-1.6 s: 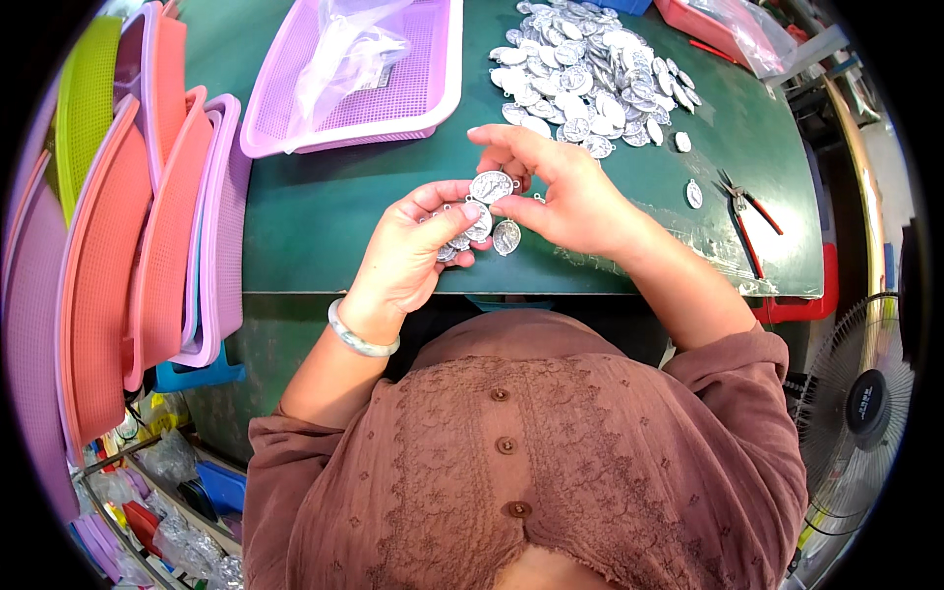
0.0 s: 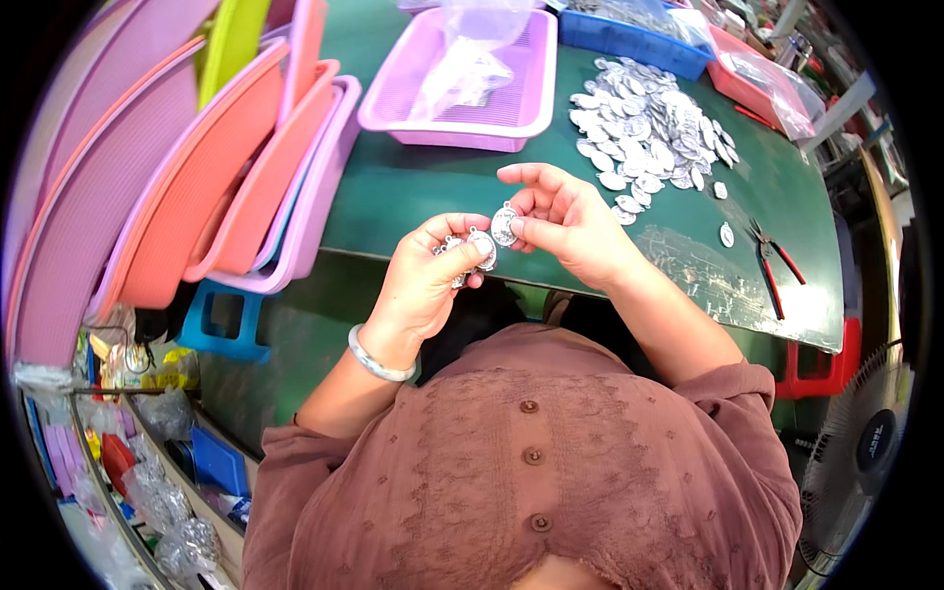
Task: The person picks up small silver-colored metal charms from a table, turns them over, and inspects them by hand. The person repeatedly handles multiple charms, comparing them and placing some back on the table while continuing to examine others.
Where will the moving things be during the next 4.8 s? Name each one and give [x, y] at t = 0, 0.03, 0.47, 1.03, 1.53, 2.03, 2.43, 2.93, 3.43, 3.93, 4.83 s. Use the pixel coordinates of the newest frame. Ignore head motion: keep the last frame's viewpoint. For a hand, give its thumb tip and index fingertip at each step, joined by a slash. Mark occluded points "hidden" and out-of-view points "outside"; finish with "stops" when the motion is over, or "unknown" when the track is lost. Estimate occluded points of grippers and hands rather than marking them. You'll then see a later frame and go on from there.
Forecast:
bunch of silver oval charms: [470, 254] [465, 258] [378, 331] [287, 403] [254, 426] [184, 443] [125, 474] [96, 380] [108, 310] [118, 279] [141, 257]
silver oval charm: [506, 226] [499, 229] [403, 300] [296, 371] [262, 389] [186, 416] [120, 448] [98, 359] [96, 295] [101, 267] [126, 247]
left hand: [486, 242]/[486, 228] [480, 244]/[479, 230] [390, 320]/[386, 308] [284, 391]/[282, 384] [251, 411]/[246, 408] [176, 433]/[177, 431] [117, 463]/[118, 459] [92, 368]/[95, 366] [105, 296]/[109, 293] [117, 269]/[121, 267] [136, 259]/[146, 240]
right hand: [517, 222]/[503, 179] [510, 226]/[495, 181] [403, 301]/[386, 262] [286, 383]/[268, 354] [247, 401]/[234, 385] [171, 418]/[168, 404] [108, 452]/[107, 437] [90, 360]/[94, 348] [101, 293]/[107, 282] [116, 268]/[121, 257] [139, 249]/[144, 240]

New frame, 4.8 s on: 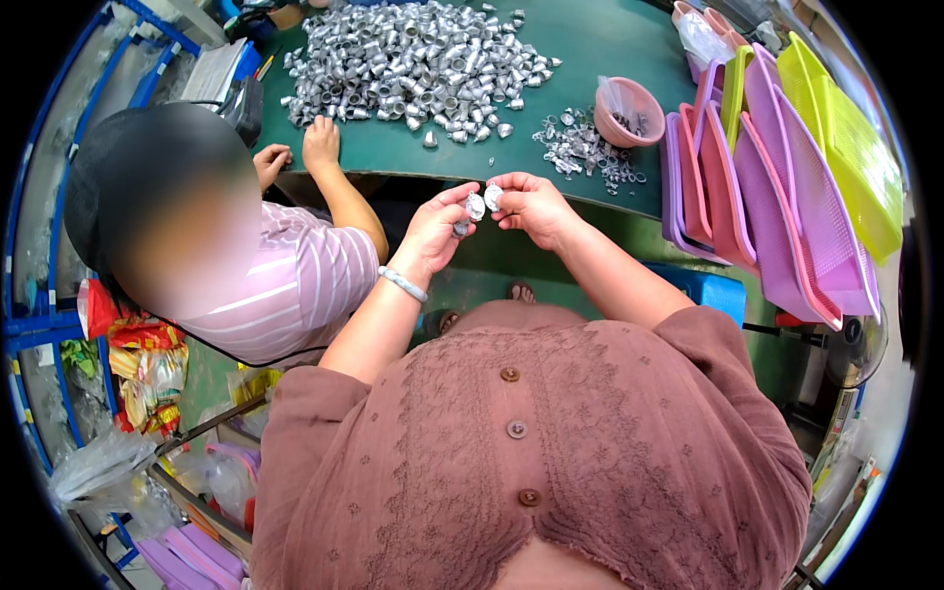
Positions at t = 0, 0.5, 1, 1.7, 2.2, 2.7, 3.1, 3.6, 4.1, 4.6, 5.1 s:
bunch of silver oval charms: [470, 212] [473, 213] [466, 219] [421, 235] [431, 247] [464, 245] [462, 245] [448, 250] [445, 295] [425, 307] [419, 306]
silver oval charm: [493, 196] [491, 206] [480, 211] [458, 201] [297, 166] [297, 166] [297, 166] [297, 166] hidden hidden hidden
silver oval charm: hidden hidden hidden hidden [437, 232] [476, 229] [474, 230] [467, 235] [467, 185] [463, 162] [453, 154]
left hand: [467, 214]/[475, 188] [476, 217]/[471, 192] [469, 220]/[465, 207] [401, 210]/[429, 194] [422, 236]/[436, 191] [457, 230]/[465, 185] [461, 231]/[462, 188] [454, 228]/[446, 191] [446, 265]/[451, 252] [426, 278]/[431, 264] [421, 277]/[426, 266]
right hand: [497, 201]/[489, 188] [488, 212]/[487, 199] [479, 219]/[475, 203] [462, 206]/[462, 199] [467, 229]/[458, 193] [494, 243]/[494, 195] [492, 239]/[487, 197] [478, 232]/[467, 194] [478, 186]/[481, 159] [470, 166]/[472, 148] [460, 156]/[462, 144]

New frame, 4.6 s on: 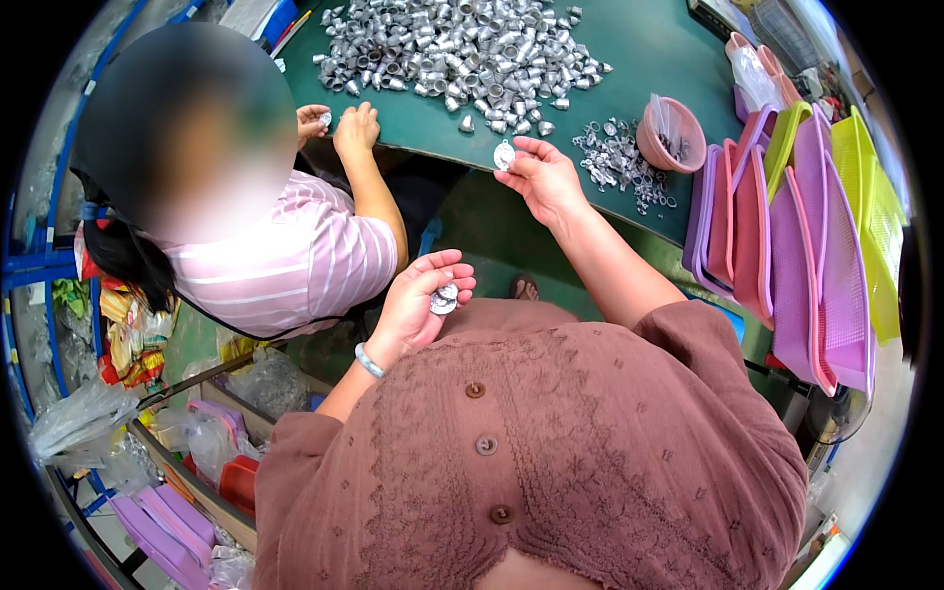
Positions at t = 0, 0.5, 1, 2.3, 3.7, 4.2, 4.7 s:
bunch of silver oval charms: [443, 299] [437, 297] [445, 296] [449, 305] [422, 320] [425, 300] [459, 277]
silver oval charm: [504, 155] [495, 143] [500, 145] [508, 155] [453, 144] [445, 139] [445, 139]
left hand: [449, 269]/[455, 255] [443, 268]/[449, 256] [451, 265]/[457, 253] [456, 277]/[463, 264] [428, 307]/[428, 270] [427, 281]/[430, 267] [455, 244]/[480, 231]
right hand: [510, 160]/[515, 141] [501, 147]/[505, 135] [506, 152]/[509, 137] [513, 160]/[516, 144] [458, 150]/[463, 138] [465, 152]/[466, 144] [493, 232]/[486, 218]

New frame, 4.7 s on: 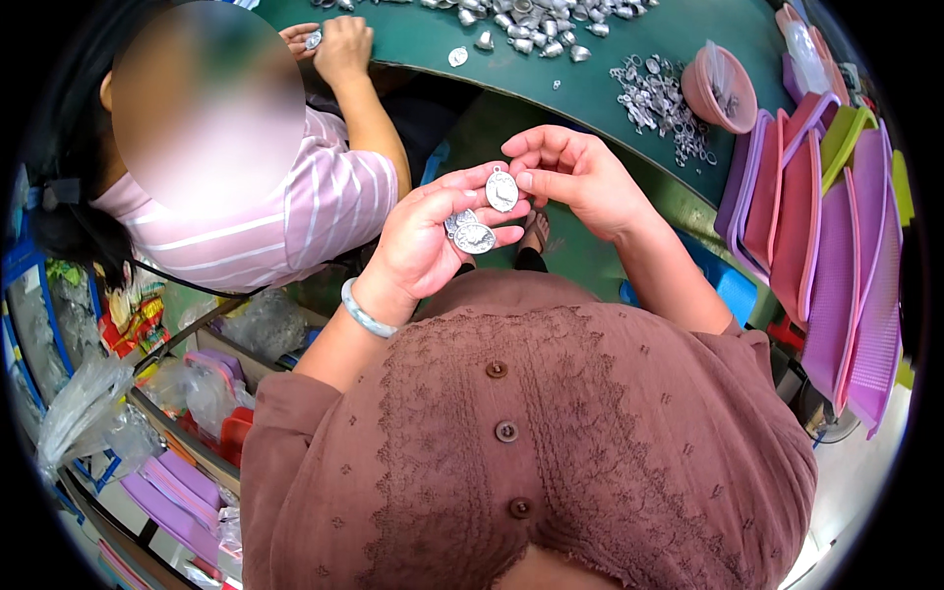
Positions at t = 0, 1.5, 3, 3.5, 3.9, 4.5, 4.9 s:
bunch of silver oval charms: [474, 229] [513, 240] [557, 216] [557, 214] [552, 213] [546, 210] [542, 209]
silver oval charm: [475, 236] [519, 248] [592, 222] [596, 216] [597, 211] [595, 209] [590, 204]
left hand: [471, 189]/[502, 171] [498, 174]/[547, 190] [498, 141]/[584, 181] [485, 133]/[589, 180] [479, 133]/[582, 180] unknown
right hand: [520, 176]/[510, 155] [538, 268]/[528, 226] [587, 240]/[606, 197] [589, 234]/[602, 203] [588, 230]/[598, 200] [615, 213]/[605, 197] [611, 208]/[601, 191]

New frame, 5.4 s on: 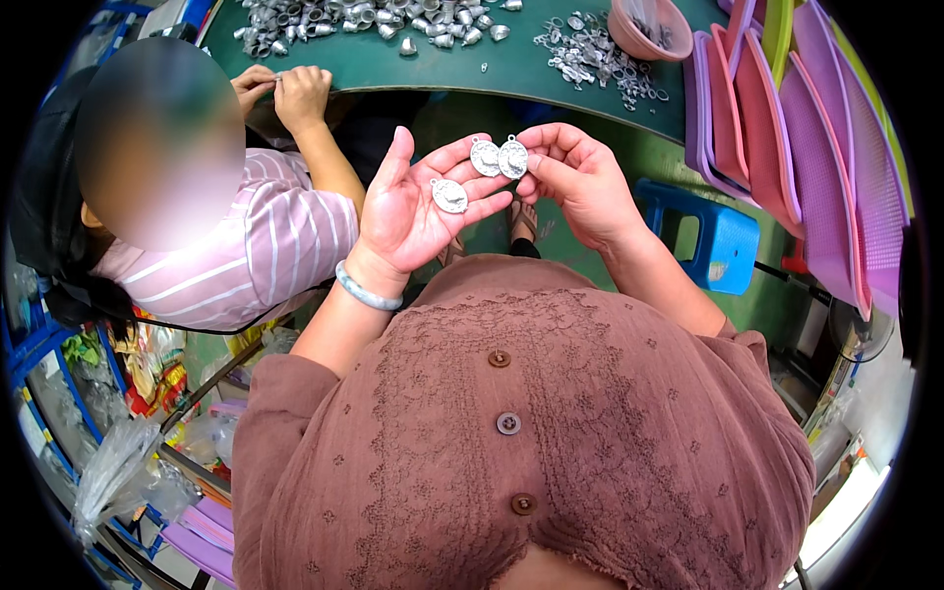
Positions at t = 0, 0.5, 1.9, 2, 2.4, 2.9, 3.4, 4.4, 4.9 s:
bunch of silver oval charms: [466, 177] [465, 170] [473, 142] [473, 142] [469, 147] [476, 141] [476, 131] [463, 162] [471, 162]
silver oval charm: [450, 195] [451, 190] [463, 162] [462, 162] [458, 167] [463, 164] [464, 167] [481, 157] [489, 158]
left hand: [397, 127]/[488, 138] [399, 125]/[487, 130] [407, 114]/[480, 102] [408, 114]/[480, 102] [400, 117]/[476, 103] [404, 114]/[484, 102] [403, 115]/[484, 102] [458, 148]/[465, 140] [464, 148]/[471, 143]
right hand: [531, 154]/[519, 141] [520, 155]/[510, 144] [492, 177]/[487, 157] [491, 179]/[486, 157] [487, 186]/[480, 162] [484, 185]/[477, 152] [480, 184]/[471, 133] [505, 158]/[500, 120] [511, 160]/[507, 124]

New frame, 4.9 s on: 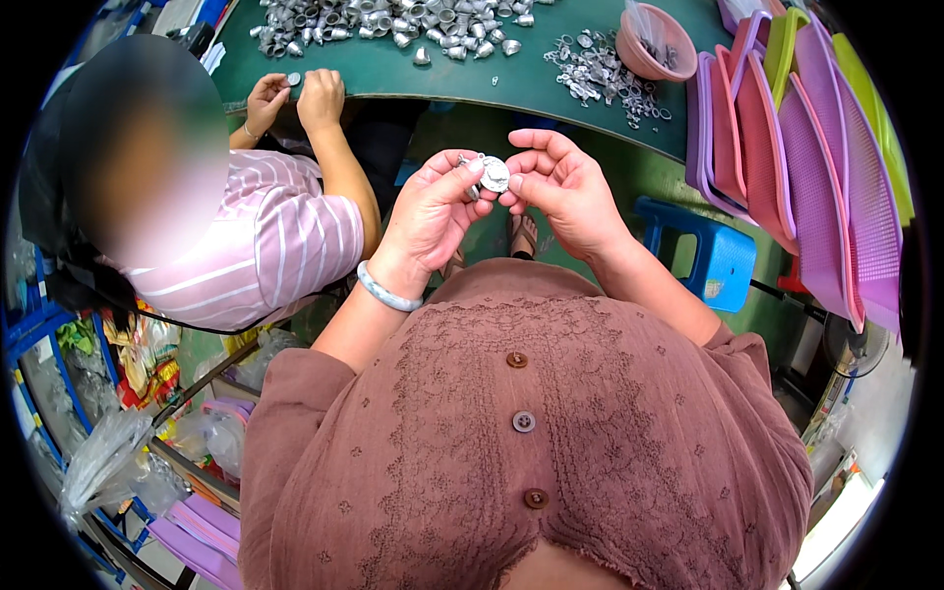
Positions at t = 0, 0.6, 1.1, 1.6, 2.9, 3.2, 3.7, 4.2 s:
bunch of silver oval charms: [476, 177] [474, 170] [471, 173] [456, 165] [443, 127] [444, 128] [454, 131] [461, 145]
silver oval charm: [494, 174] [492, 167] [490, 169] [469, 123] [450, 94] [461, 96] [478, 99] [487, 111]
left hand: [470, 163]/[477, 159] [464, 155]/[473, 153] [467, 155]/[474, 150] [460, 137]/[462, 136] [436, 104]/[445, 103] [422, 112]/[442, 108] [440, 127]/[452, 108] [445, 133]/[462, 116]
right hand: [515, 176]/[512, 142] [511, 171]/[509, 136] [504, 165]/[494, 151] [478, 122]/[475, 114] [455, 96]/[454, 89] [467, 97]/[466, 92] [487, 100]/[483, 93] [495, 111]/[491, 101]

